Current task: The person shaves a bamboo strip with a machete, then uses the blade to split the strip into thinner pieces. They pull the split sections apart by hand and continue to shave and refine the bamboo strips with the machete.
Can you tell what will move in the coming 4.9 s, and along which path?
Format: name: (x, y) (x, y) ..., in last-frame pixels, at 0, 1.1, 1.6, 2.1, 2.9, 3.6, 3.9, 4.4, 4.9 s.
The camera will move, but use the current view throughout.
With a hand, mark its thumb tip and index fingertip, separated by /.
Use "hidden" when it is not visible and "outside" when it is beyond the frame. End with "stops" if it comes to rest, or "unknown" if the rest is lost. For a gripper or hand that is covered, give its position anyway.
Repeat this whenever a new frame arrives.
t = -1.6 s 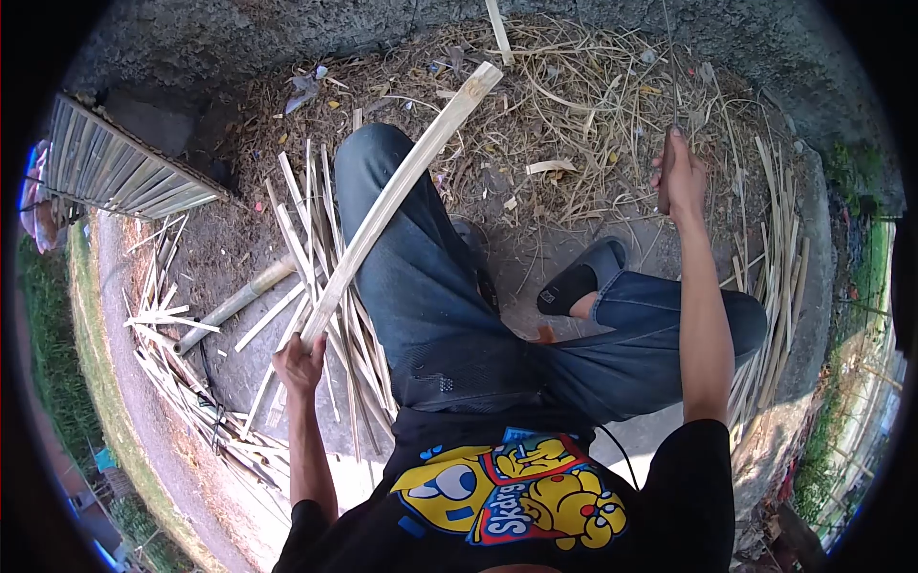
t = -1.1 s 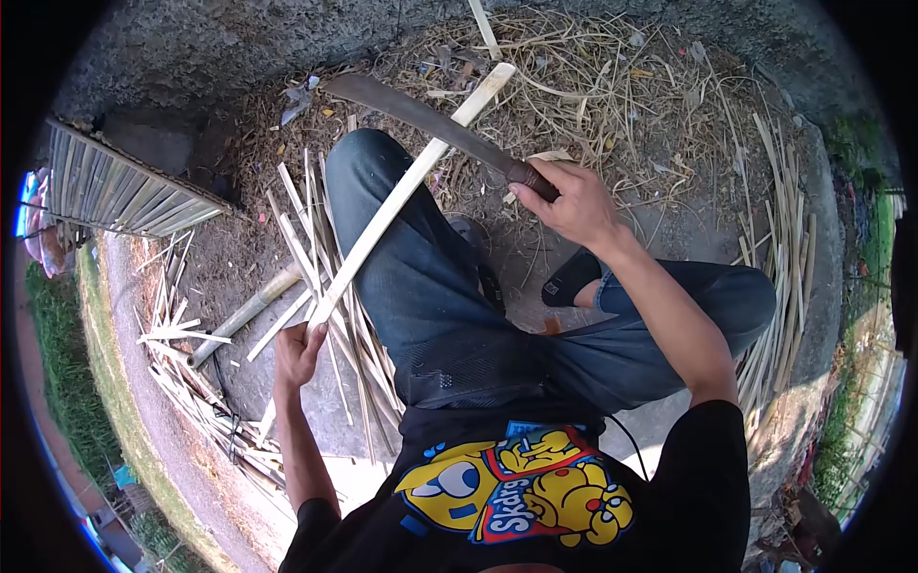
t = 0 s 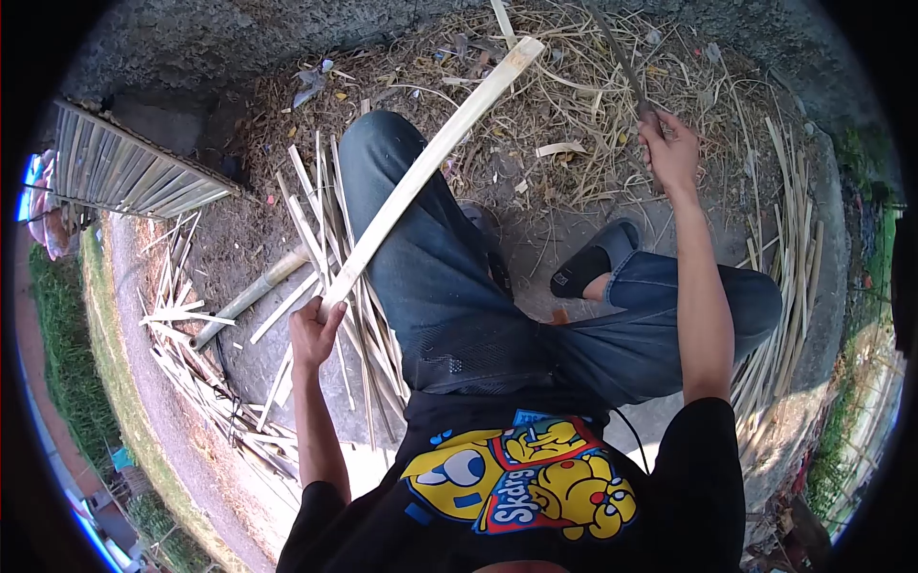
machete with wooden handle: (635, 89) (520, 124) (545, 101) (540, 100) (464, 153) (447, 169) (587, 90) (609, 84) (529, 133)
wide pale bamboo strip: (406, 186) (391, 213) (398, 202) (413, 188) (449, 194) (437, 182) (434, 185) (438, 189) (451, 175)
left hand: (345, 300)/(324, 317) (318, 276)/(290, 277) (320, 283)/(303, 314) (332, 262)/(327, 294) (361, 266)/(330, 276) (356, 270)/(329, 282) (352, 276)/(323, 284) (347, 280)/(320, 293) (367, 255)/(334, 264)
right hand: (641, 121)/(644, 114) (530, 170)/(532, 183) (539, 129)/(540, 154) (531, 133)/(536, 164) (497, 182)/(512, 205) (493, 198)/(511, 216) (575, 121)/(576, 150) (594, 117)/(591, 146) (541, 166)/(540, 194)

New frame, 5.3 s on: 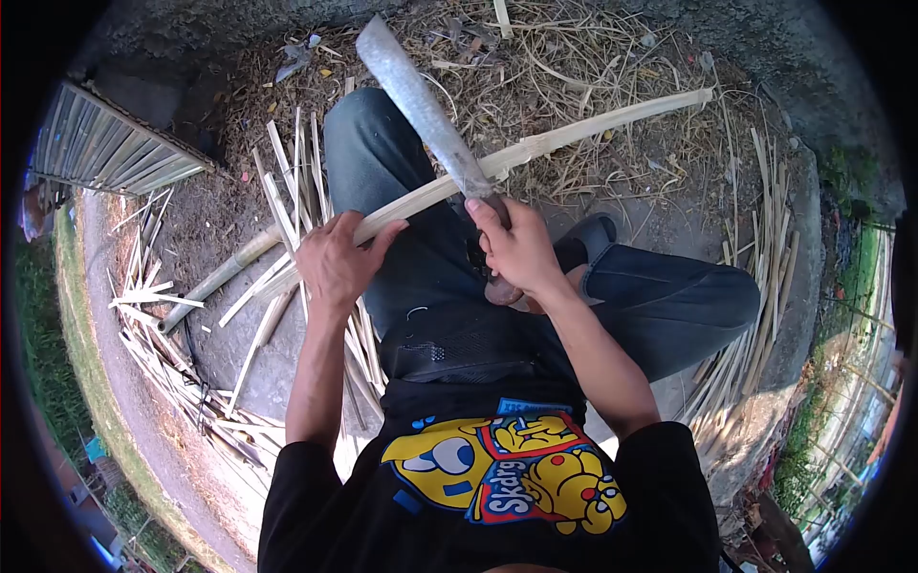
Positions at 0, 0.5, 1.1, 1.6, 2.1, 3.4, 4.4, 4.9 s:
machete with wooden handle: (445, 143) (450, 138) (537, 111) (653, 104) (532, 81) (353, 192) (390, 192) (376, 219)
wide pale bamboo strip: (466, 178) (473, 166) (463, 154) (259, 34) (372, 199) (376, 185) (405, 203) (411, 213)
left hand: (395, 225)/(351, 229) (392, 228)/(348, 236) (404, 225)/(358, 223) (278, 153)/(291, 160) (388, 162)/(411, 157) (346, 256)/(348, 290) (361, 273)/(351, 306) (371, 282)/(358, 315)
right hand: (481, 192)/(491, 217) (493, 194)/(502, 214) (529, 166)/(526, 194) (581, 152)/(578, 163) (478, 144)/(489, 142) (409, 234)/(433, 208) (453, 224)/(472, 204) (449, 231)/(466, 201)

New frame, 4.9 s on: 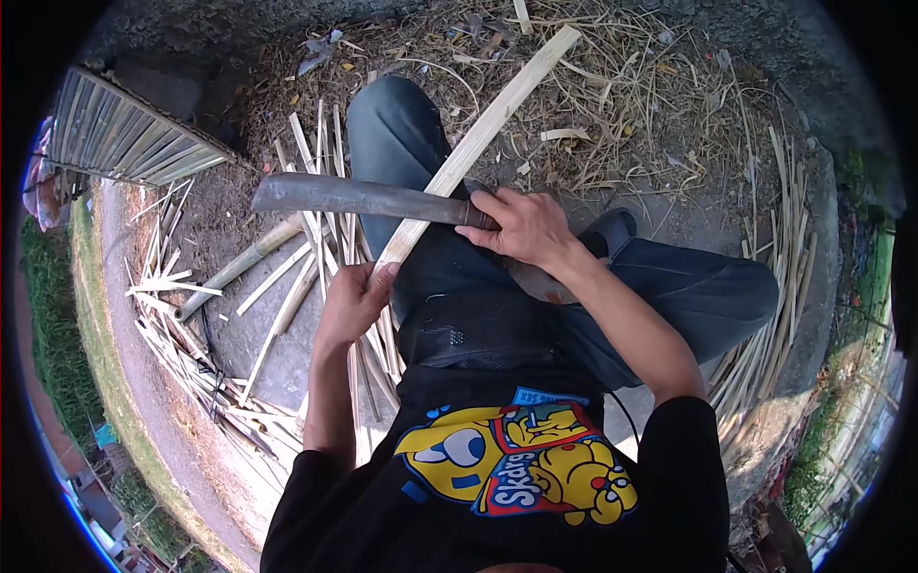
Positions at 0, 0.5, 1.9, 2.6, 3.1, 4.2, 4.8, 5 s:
machete with wooden handle: (399, 202) (502, 108) (609, 84) (746, 102) (855, 268) (751, 247) (818, 287) hidden
wide pale bamboo strip: (433, 198) (418, 202) (418, 223) (330, 252) (330, 242) hidden hidden hidden
long narrow bamboo strip: hidden hidden hidden hidden hidden (753, 323) (810, 327) (844, 329)
left hand: (391, 264)/(378, 298) (382, 261)/(360, 288) (344, 299)/(328, 321) (340, 290)/(315, 286) (374, 274)/(362, 258) (376, 254)/(365, 241) (345, 212)/(340, 197) (279, 125)/(274, 119)
right hand: (471, 214)/(488, 186) (526, 150)/(539, 150) (616, 115)/(625, 121) (728, 123)/(728, 130) (836, 273)/(830, 273) (743, 267)/(746, 267) (807, 300)/(816, 299) (883, 291)/(892, 300)

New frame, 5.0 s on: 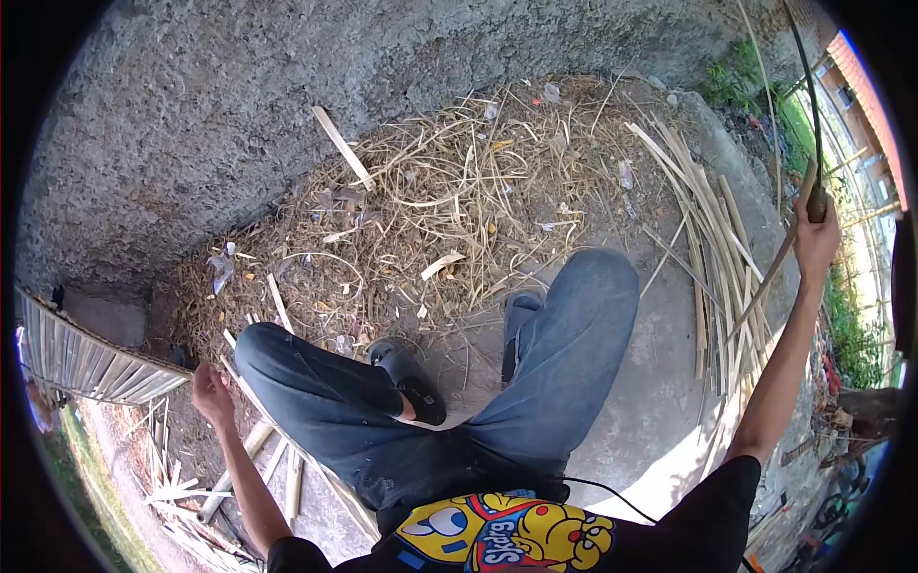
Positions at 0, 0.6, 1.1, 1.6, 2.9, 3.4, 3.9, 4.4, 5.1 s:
machete with wooden handle: (818, 143) (92, 436) (229, 417) (281, 369) (311, 411) (411, 225) (289, 342) (382, 207) (310, 303)
long narrow bamboo strip: (775, 265) (137, 399) (274, 421) (288, 418) (320, 381) (294, 390) (294, 383) (296, 378) (294, 369)
left hand: (212, 365)/(207, 360) (307, 340)/(265, 297) (242, 472)/(238, 453) (281, 510)/(291, 492) (311, 457)/(316, 480) (297, 477)/(299, 501) (290, 463)/(291, 482) (294, 472)/(297, 488) (281, 466)/(283, 486)
right hand: (795, 195)/(811, 188) (157, 412)/(142, 387) (299, 444)/(302, 424) (329, 393)/(341, 369) (349, 400)/(368, 367) (409, 223)/(428, 248) (334, 369)/(364, 351) (389, 219)/(421, 237) (354, 317)/(385, 304)

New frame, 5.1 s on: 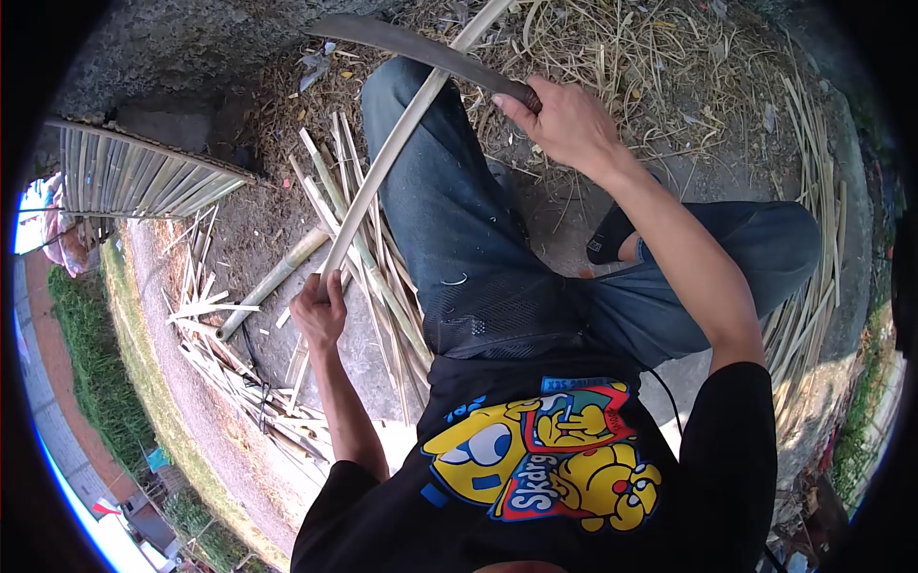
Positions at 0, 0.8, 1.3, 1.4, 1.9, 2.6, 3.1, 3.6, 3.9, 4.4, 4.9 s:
machete with wooden handle: (452, 62) (521, 35) (442, 76) (440, 71) (688, 37) (424, 109) (704, 19) (557, 36) (575, 33) (557, 41) (621, 27)
long narrow bamboo strip: (390, 150) (400, 155) (397, 169) (398, 167) (401, 163) (407, 169) (395, 164) (416, 133) (409, 143) (414, 140) (439, 132)
left hand: (333, 267)/(326, 292) (318, 290)/(307, 317) (335, 276)/(323, 306) (336, 274)/(323, 303) (315, 317)/(309, 341) (334, 290)/(320, 317) (327, 313)/(322, 337) (329, 239)/(324, 255) (327, 233)/(312, 264) (324, 224)/(314, 257) (345, 199)/(332, 230)
right hand: (509, 87)/(541, 94) (547, 68)/(573, 89) (504, 103)/(537, 93) (502, 106)/(535, 100) (678, 33)/(678, 68) (493, 132)/(525, 113) (692, 30)/(683, 55) (574, 76)/(580, 86) (594, 53)/(590, 77) (575, 56)/(570, 82) (616, 45)/(607, 73)

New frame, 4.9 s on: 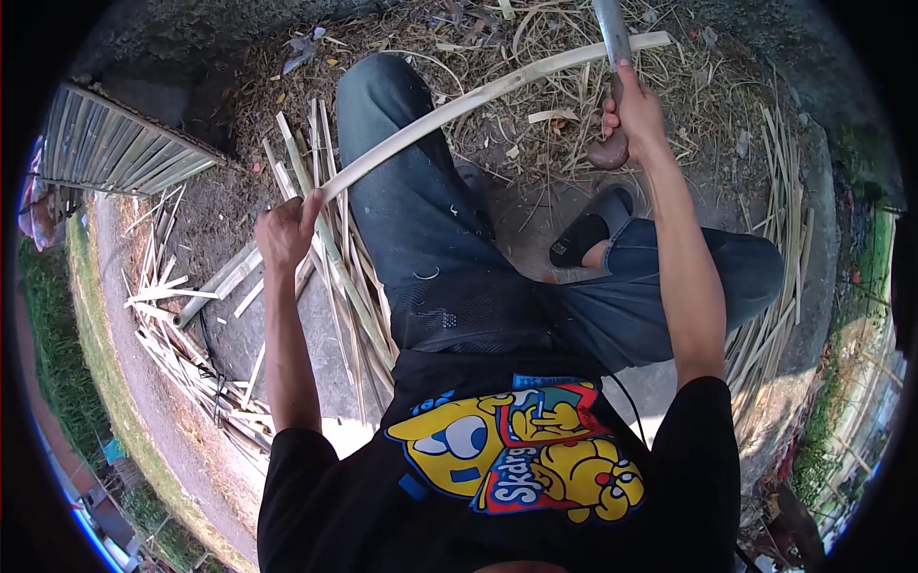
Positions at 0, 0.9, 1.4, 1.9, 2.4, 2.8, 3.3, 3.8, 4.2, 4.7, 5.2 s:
machete with wooden handle: (617, 46) (633, 61) (631, 62) (617, 60) (653, 51) (626, 57) (535, 70) (736, 10) (687, 32) (563, 58) (600, 53)
long narrow bamboo strip: (423, 126) (437, 123) (438, 119) (433, 121) (434, 118) (445, 118) (451, 116) outside outside outside (381, 138)
left hand: (322, 185)/(304, 216) (348, 167)/(326, 196) (333, 178)/(312, 213) (325, 184)/(306, 216) (331, 173)/(311, 207) (348, 159)/(324, 191) (370, 152)/(339, 188) (324, 39)/(305, 88) outside outside (392, 171)/(400, 153)
right hand: (610, 62)/(596, 87) (619, 78)/(606, 100) (632, 74)/(621, 95) (632, 78)/(625, 107) (636, 72)/(623, 96) (617, 78)/(603, 102) (560, 101)/(550, 128) (749, 33)/(701, 37) (622, 60)/(620, 49) (509, 118)/(506, 96) (545, 78)/(557, 76)

